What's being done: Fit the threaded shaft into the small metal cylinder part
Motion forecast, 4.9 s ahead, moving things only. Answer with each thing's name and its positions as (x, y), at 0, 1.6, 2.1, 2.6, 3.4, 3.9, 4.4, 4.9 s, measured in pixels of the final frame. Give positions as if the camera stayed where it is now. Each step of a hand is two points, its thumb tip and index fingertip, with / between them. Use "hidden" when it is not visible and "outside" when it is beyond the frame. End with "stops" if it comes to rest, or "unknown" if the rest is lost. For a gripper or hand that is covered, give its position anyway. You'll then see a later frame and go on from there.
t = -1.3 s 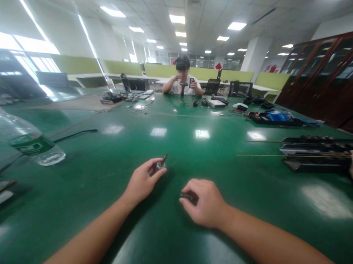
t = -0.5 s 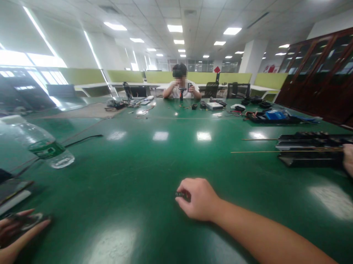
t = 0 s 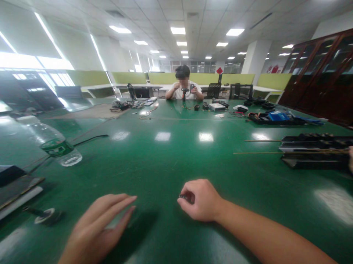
metal cylinder part with shaft: (46, 216) (46, 216) hidden hidden (170, 186) (172, 189) stops
small black threaded coil piece: (185, 197) (186, 204) (187, 204) (186, 203) (182, 186) (185, 190) stops
right hand: (179, 202)/(183, 200) (178, 214)/(177, 208) (178, 213)/(177, 208) (178, 211)/(179, 206) (185, 193)/(183, 183) (183, 193)/(179, 189) (182, 195)/(180, 191) (181, 196)/(180, 193)

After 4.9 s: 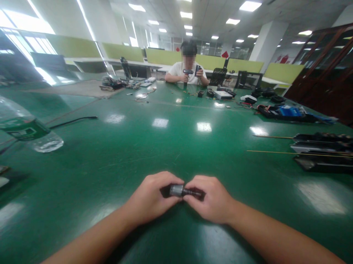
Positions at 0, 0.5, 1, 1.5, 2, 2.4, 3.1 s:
metal cylinder part with shaft: (176, 191) (175, 189) (175, 189) (175, 187) (174, 188) (173, 186) (170, 183)
small black threaded coil piece: (191, 193) (190, 191) (190, 192) (190, 190) (190, 189) (189, 187) (189, 186)
left hand: (180, 195)/(183, 188) (178, 195)/(182, 187) (178, 194)/(181, 186) (177, 192)/(181, 184) (177, 192)/(181, 184) (176, 190)/(179, 182) (173, 186)/(176, 178)
right hand: (186, 198)/(184, 194) (187, 198)/(185, 195) (186, 196)/(187, 195) (187, 196)/(188, 194) (186, 194)/(188, 193) (188, 193)/(189, 192) (189, 190)/(190, 190)

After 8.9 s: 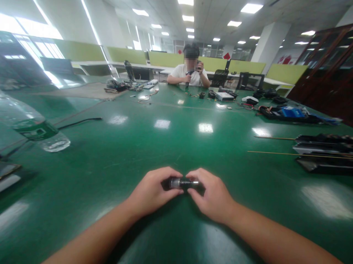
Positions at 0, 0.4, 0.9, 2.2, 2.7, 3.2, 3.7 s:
right hand: (192, 190)/(186, 181) (190, 192)/(187, 186) (188, 193)/(186, 190) (190, 191)/(188, 189) (189, 189)/(189, 187) stops

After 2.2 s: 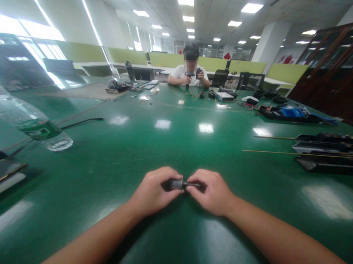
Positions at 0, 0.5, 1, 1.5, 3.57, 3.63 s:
metal cylinder part with shaft: (176, 184) (176, 182) (175, 181) (174, 180) (81, 202) (81, 202)
small black threaded coil piece: (191, 184) (190, 182) (190, 181) (190, 181) (188, 203) (189, 203)
right hand: (189, 189)/(188, 187) (189, 187)/(189, 185) (189, 187)/(190, 185) (190, 185)/(191, 184) (183, 209)/(187, 204) (183, 210)/(188, 205)

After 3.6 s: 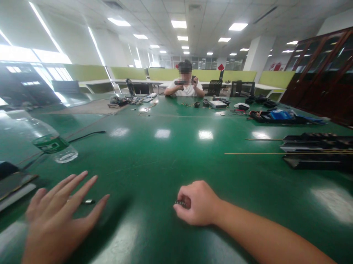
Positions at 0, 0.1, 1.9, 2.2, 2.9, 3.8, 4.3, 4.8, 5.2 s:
metal cylinder part with shaft: (86, 202) (86, 202) hidden hidden hidden (172, 182) stops
small black threaded coil piece: (181, 202) (181, 202) hidden hidden hidden (186, 185) (185, 180) (186, 182) (186, 183)
right hand: (176, 208)/(180, 204) (176, 209)/(181, 205) (171, 221)/(171, 207) (172, 221)/(172, 207) (178, 201)/(177, 191) (185, 193)/(182, 187) (185, 188)/(181, 175) (183, 187)/(180, 183) (183, 188)/(180, 184)

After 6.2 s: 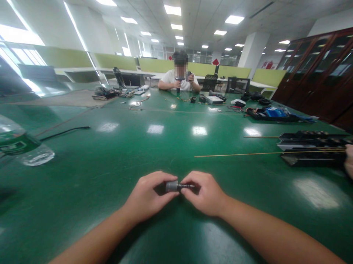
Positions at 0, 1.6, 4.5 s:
metal cylinder part with shaft: (172, 186) (160, 173) outside
small black threaded coil piece: (186, 186) (189, 176) hidden
left hand: (177, 192)/(177, 181) (164, 179)/(163, 169) unknown
right hand: (184, 191)/(182, 189) (186, 180)/(185, 180) (176, 213)/(173, 206)

